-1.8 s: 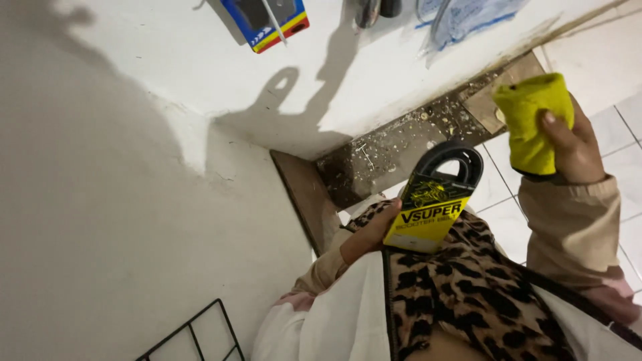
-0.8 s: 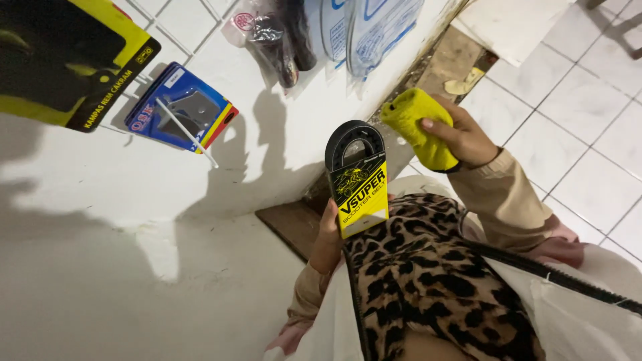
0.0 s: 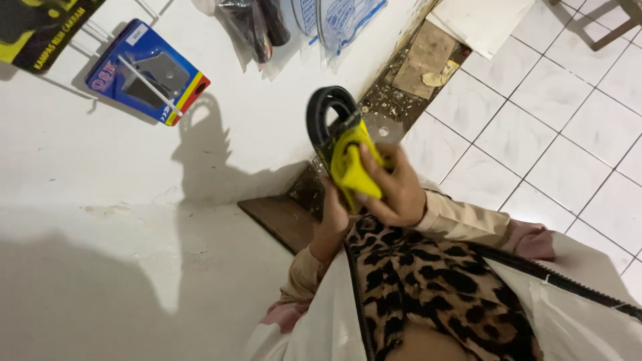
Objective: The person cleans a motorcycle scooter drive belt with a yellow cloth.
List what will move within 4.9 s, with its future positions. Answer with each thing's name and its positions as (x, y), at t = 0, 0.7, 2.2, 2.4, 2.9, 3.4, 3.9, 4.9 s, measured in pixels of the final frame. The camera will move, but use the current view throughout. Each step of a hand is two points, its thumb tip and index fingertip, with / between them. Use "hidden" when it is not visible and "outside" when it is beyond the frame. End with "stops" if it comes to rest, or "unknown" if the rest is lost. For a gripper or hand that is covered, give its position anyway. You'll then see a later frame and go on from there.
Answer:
black scooter belt in yellow sleeve: (341, 143) (359, 142) (339, 146) (319, 149) (324, 158) (304, 161) (300, 160) (320, 166)
yellow cloth: (355, 170) (350, 162) (345, 140) (341, 191) (399, 139) (371, 164) (354, 194) (361, 173)
left hand: (321, 178)/(348, 160) (347, 179)/(364, 161) (319, 173)/(344, 154) (293, 174)/(341, 143) (294, 183)/(341, 148) (284, 192)/(326, 147) (281, 198)/(313, 141) (302, 200)/(335, 171)
right hand: (363, 193)/(365, 145) (360, 183)/(366, 142) (351, 168)/(354, 123) (352, 207)/(342, 179) (401, 151)/(403, 112) (377, 182)/(377, 149) (372, 220)/(357, 188) (366, 197)/(362, 163)

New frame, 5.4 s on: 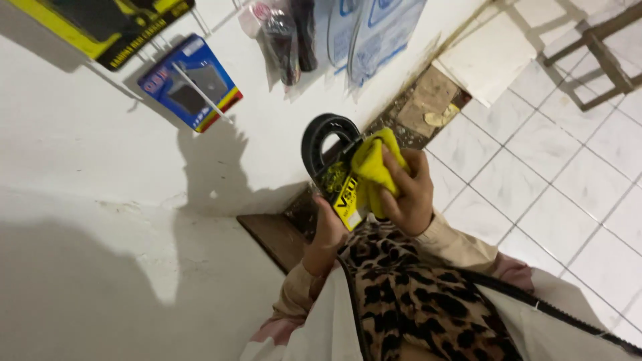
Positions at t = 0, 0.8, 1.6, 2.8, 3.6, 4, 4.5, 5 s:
black scooter belt in yellow sleeve: (339, 172) (335, 168) (342, 172) (356, 162) (362, 166) (365, 170) (367, 170) (361, 164)
yellow cloth: (377, 168) (365, 157) (318, 212) (350, 179) (351, 183) (367, 174) (360, 178) (360, 180)
left hand: (313, 195)/(349, 178) (311, 192)/(343, 174) (316, 205)/(342, 187) (334, 196)/(350, 180) (342, 190)/(364, 181) (341, 194)/(365, 182) (346, 192)/(365, 185) (337, 191)/(362, 179)
right hand: (380, 188)/(385, 148) (369, 181)/(376, 142) (332, 235)/(320, 208) (360, 191)/(362, 162) (363, 202)/(366, 166) (373, 199)/(378, 161) (362, 201)/(362, 168) (370, 197)/(374, 163)

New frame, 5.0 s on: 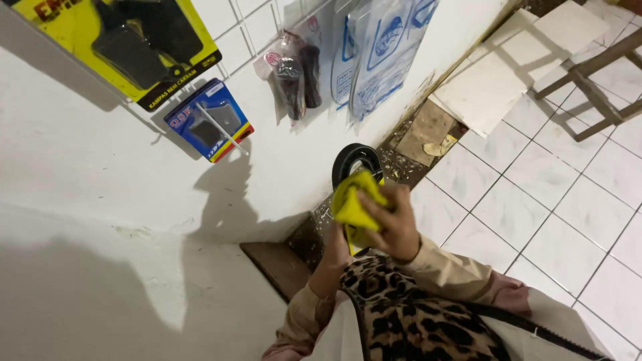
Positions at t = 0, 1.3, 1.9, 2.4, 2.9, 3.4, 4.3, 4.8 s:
black scooter belt in yellow sleeve: (358, 186) (341, 185) (348, 197) (350, 205) (343, 209) (334, 201) (342, 207) (326, 196)
yellow cloth: (357, 201) (336, 196) (376, 163) (371, 160) (347, 176) (369, 198) (351, 159) (353, 195)
left hand: (336, 213)/(359, 200) (320, 213)/(336, 197) (323, 212)/(349, 206) (330, 216)/(350, 208) (327, 223)/(342, 205) (313, 213)/(340, 199) (327, 218)/(349, 206) (302, 217)/(324, 198)
right hand: (368, 217)/(370, 185) (350, 212)/(345, 182) (376, 174)/(383, 145) (378, 173)/(383, 136) (353, 196)/(356, 163) (378, 210)/(379, 176) (353, 189)/(356, 156) (360, 216)/(356, 185)

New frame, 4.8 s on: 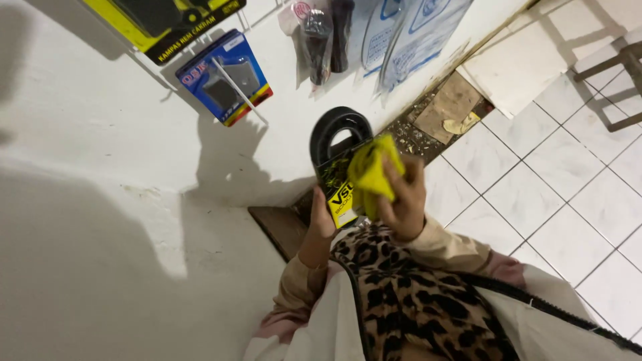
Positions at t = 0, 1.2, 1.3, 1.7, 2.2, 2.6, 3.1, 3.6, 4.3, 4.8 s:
black scooter belt in yellow sleeve: (341, 168) (345, 172) (359, 171) (357, 150) (361, 180) (344, 176) (367, 160) (362, 183) (356, 162) (361, 182)
yellow cloth: (374, 172) (390, 168) (402, 145) (336, 184) (395, 135) (380, 173) (344, 194) (406, 146) (348, 190) (398, 153)
left hand: (314, 187)/(339, 170) (317, 185)/(347, 171) (326, 189)/(358, 177) (355, 189)/(365, 179) (336, 191)/(358, 179) (318, 188)/(342, 172) (345, 189)/(363, 179) (338, 193)/(361, 180) (338, 193)/(359, 181) (338, 195)/(364, 183)
right hand: (379, 196)/(379, 163) (393, 187)/(400, 151) (404, 162)/(418, 128) (347, 208)/(338, 176) (397, 147)/(408, 112) (386, 189)/(394, 155) (347, 219)/(342, 194) (406, 161)/(419, 127) (356, 210)/(355, 182) (403, 173)/(413, 140)

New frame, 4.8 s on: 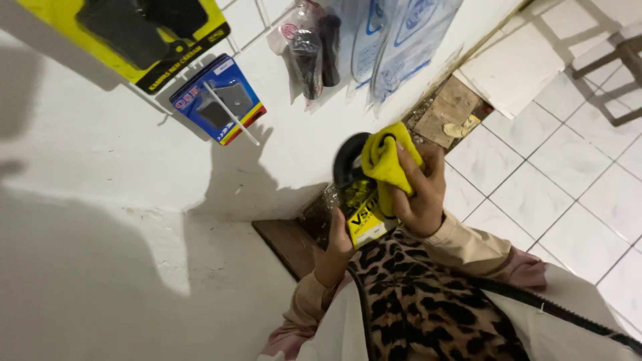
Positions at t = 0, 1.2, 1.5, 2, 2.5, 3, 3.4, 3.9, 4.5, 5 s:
black scooter belt in yellow sleeve: (359, 194) (387, 188) (381, 211) (385, 187) (386, 180) (375, 184) (368, 184) (351, 184) (345, 167) (347, 173)
yellow cloth: (387, 162) (358, 221) (400, 174) (388, 189) (379, 205) (371, 223) (394, 191) (391, 197) (360, 223) (364, 221)
left hand: (337, 209)/(362, 195) (363, 213)/(376, 199) (360, 213)/(383, 204) (358, 210)/(383, 203) (374, 220)/(379, 196) (358, 208)/(379, 197) (346, 207)/(373, 192) (331, 200)/(360, 184) (326, 189)/(360, 177) (321, 197)/(354, 177)
right hand: (394, 182)/(400, 149) (361, 258)/(356, 223) (400, 188)/(407, 167) (384, 217)/(394, 182) (382, 231)/(386, 199) (381, 241)/(377, 212) (392, 213)/(403, 180) (394, 222)/(398, 185) (378, 232)/(375, 198) (380, 238)/(376, 203)

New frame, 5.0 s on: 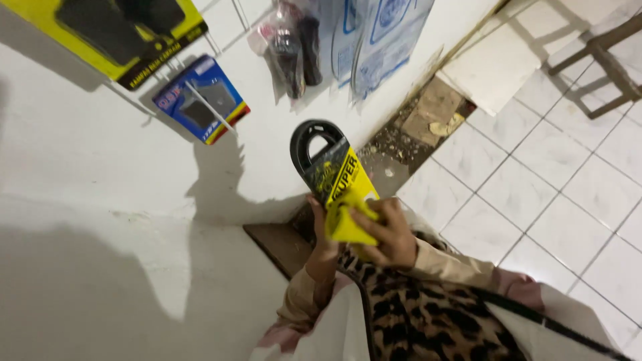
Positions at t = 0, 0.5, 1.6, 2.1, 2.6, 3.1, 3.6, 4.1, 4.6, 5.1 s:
black scooter belt in yellow sleeve: (333, 174) (319, 171) (319, 175) (320, 177) (333, 175) (346, 175) (353, 182) (363, 183) (375, 182) (376, 181)
yellow cloth: (350, 221) (347, 223) (376, 192) (370, 185) (358, 203) (348, 217) (343, 227) (346, 223) (355, 215) (353, 211)
left hand: (308, 199)/(340, 178) (297, 196)/(327, 177) (299, 201)/(325, 176) (303, 204)/(329, 181) (310, 199)/(344, 179) (324, 201)/(356, 188) (336, 202)/(359, 192) (336, 203)/(360, 194) (348, 205)/(368, 200) (351, 206)/(370, 199)
right hand: (367, 237)/(361, 202) (357, 241)/(351, 212) (381, 210)/(382, 179) (374, 203)/(377, 168) (364, 221)/(372, 182) (358, 228)/(361, 189) (351, 241)/(348, 209) (354, 227)/(344, 212) (364, 218)/(351, 211) (361, 230)/(354, 208)

